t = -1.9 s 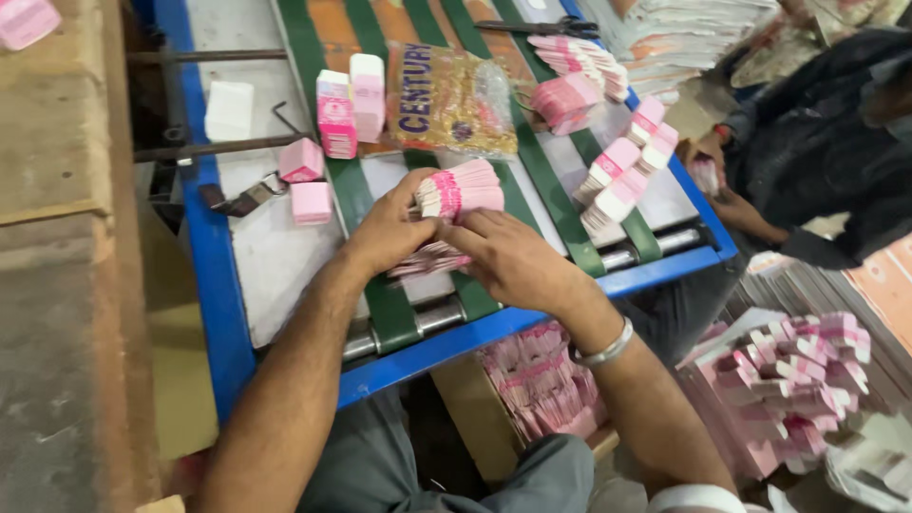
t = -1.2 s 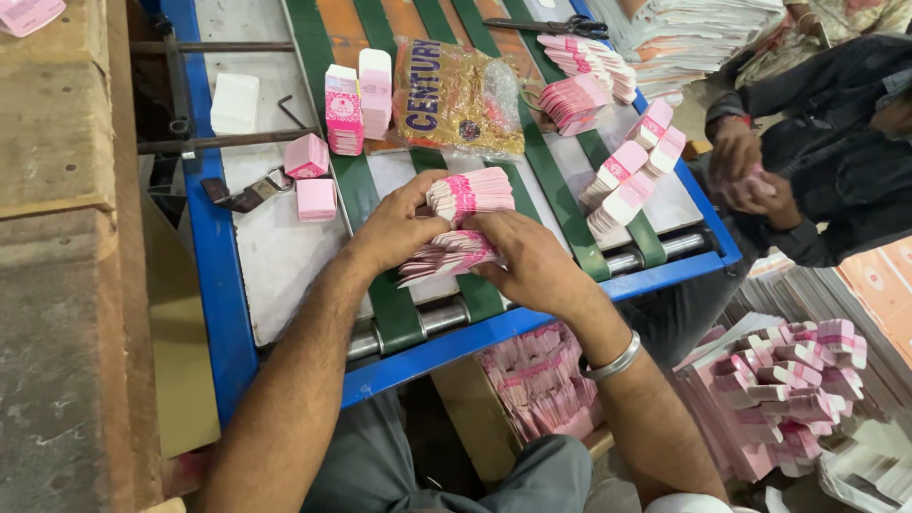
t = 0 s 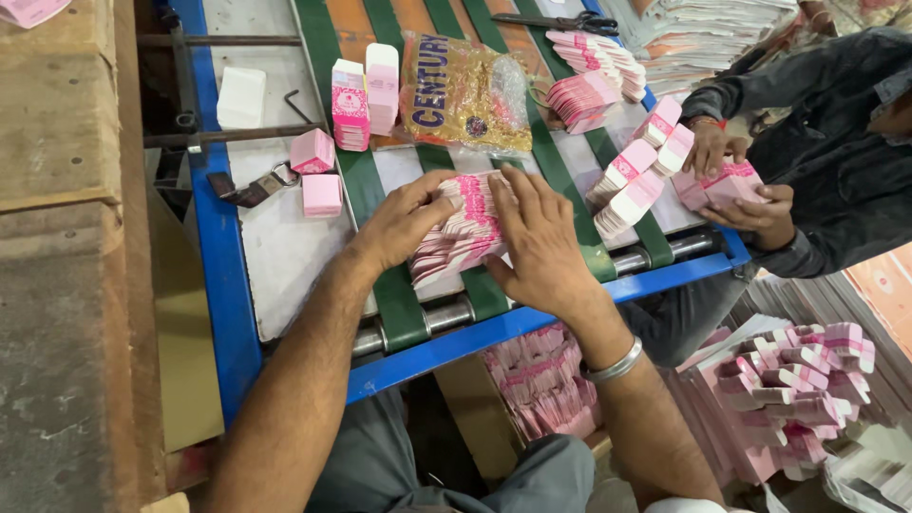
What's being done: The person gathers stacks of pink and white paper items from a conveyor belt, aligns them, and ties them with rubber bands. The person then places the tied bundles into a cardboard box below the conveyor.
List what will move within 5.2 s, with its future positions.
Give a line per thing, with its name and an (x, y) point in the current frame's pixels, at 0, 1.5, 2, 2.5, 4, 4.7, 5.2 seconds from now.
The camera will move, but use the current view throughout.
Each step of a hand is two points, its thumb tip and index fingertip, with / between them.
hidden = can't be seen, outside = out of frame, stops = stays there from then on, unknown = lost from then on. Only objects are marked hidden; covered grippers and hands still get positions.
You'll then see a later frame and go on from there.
stack of pink and white flat paper cartons: (462, 225) (478, 224) (482, 223) (483, 229) (495, 231) (502, 240) (502, 243)
left hand: (454, 202)/(456, 180) (467, 289)/(428, 152) (464, 275)/(448, 179) (468, 288)/(454, 162) (469, 272)/(462, 190) (471, 273)/(466, 197) (479, 272)/(467, 196)
right hand: (491, 263)/(498, 176) (494, 264)/(510, 173) (486, 269)/(513, 181) (482, 275)/(515, 183) (511, 294)/(535, 261) (501, 308)/(497, 287) (497, 310)/(497, 299)

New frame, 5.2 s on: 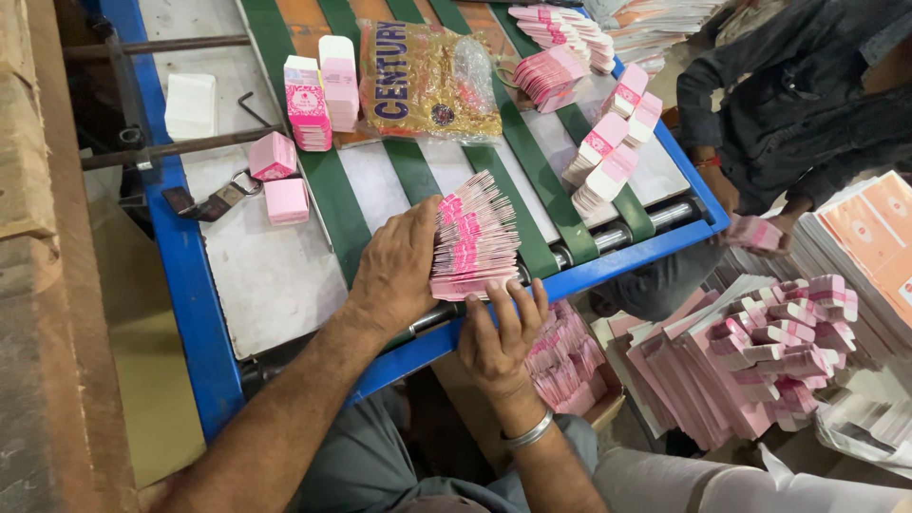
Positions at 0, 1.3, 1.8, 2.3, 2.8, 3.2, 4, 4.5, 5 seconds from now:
right hand: (474, 307)/(472, 297) (454, 312)/(477, 281) (456, 310)/(473, 286) (459, 308)/(472, 288) (452, 308)/(477, 284) stops

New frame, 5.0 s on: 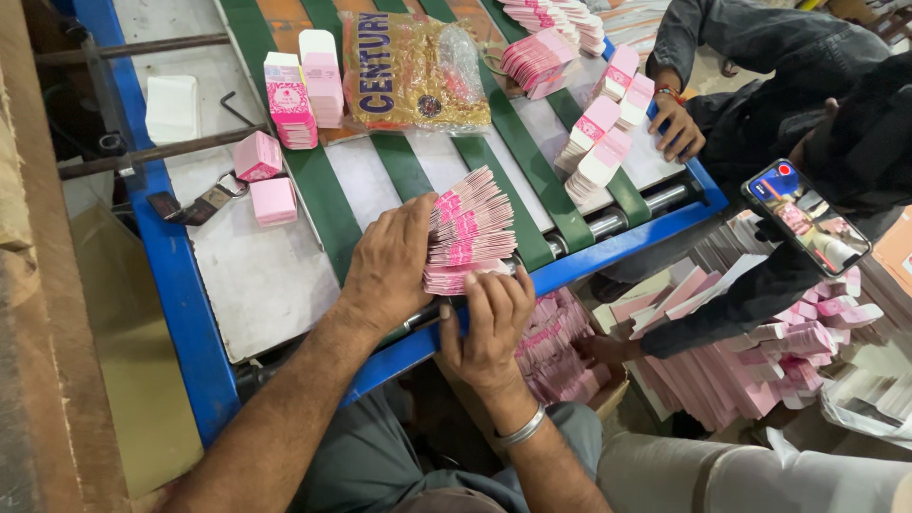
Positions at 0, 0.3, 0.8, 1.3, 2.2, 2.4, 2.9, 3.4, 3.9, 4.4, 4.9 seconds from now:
right hand: (445, 303)/(467, 274) (440, 301)/(463, 265) (442, 299)/(462, 265) (444, 297)/(463, 267) (446, 298)/(460, 266) (446, 299)/(461, 265) (451, 298)/(463, 265) (451, 299)/(463, 266) (449, 299)/(462, 266) (442, 300)/(468, 263) (440, 297)/(468, 255)

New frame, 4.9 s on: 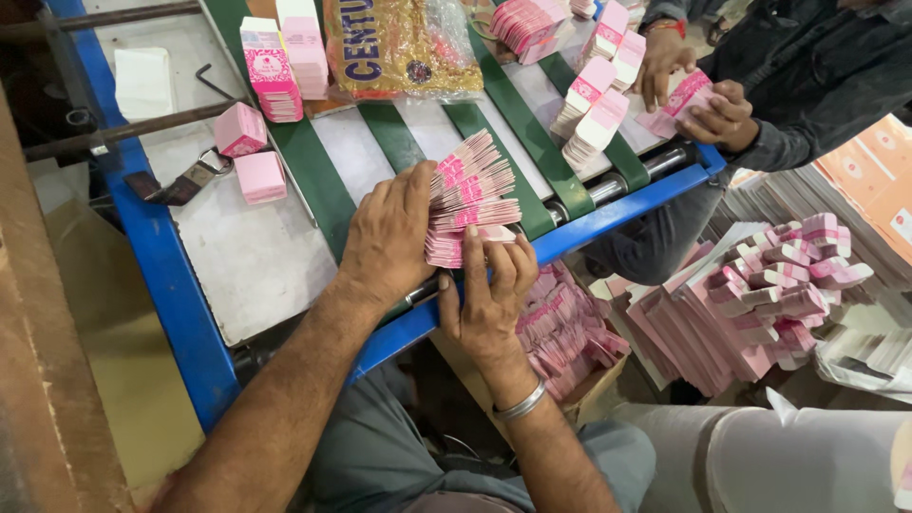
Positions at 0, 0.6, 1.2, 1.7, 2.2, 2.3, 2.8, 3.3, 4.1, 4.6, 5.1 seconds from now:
left hand: (450, 232)/(429, 162) (445, 234)/(426, 170) (446, 234)/(432, 171) (449, 234)/(435, 166) (448, 226)/(434, 163) (448, 227)/(434, 162) (447, 229)/(432, 160) (446, 233)/(429, 160) (442, 229)/(430, 160) (425, 218)/(430, 161) (430, 226)/(431, 167)

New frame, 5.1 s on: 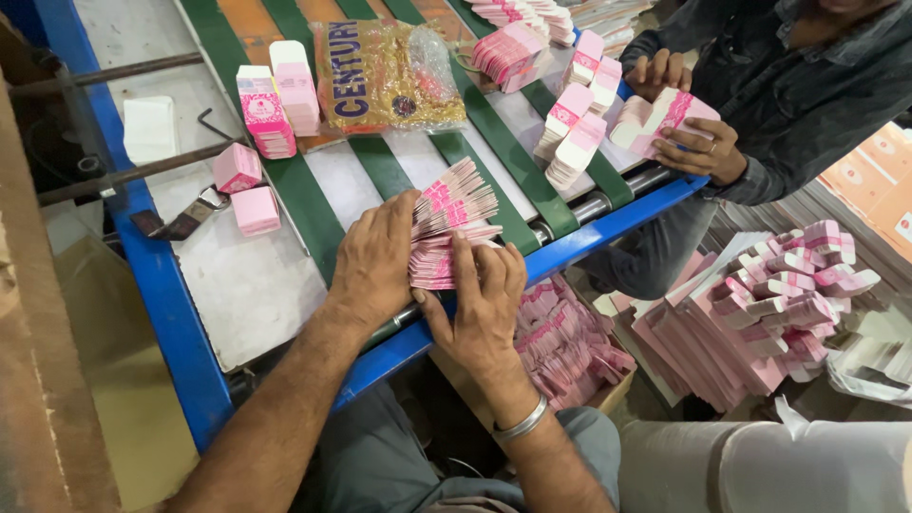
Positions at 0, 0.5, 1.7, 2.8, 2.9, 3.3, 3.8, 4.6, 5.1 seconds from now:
left hand: (418, 247)/(413, 193) (427, 261)/(410, 196) (429, 262)/(414, 198) (424, 260)/(415, 196) (425, 261)/(414, 196) (428, 260)/(412, 195) stops

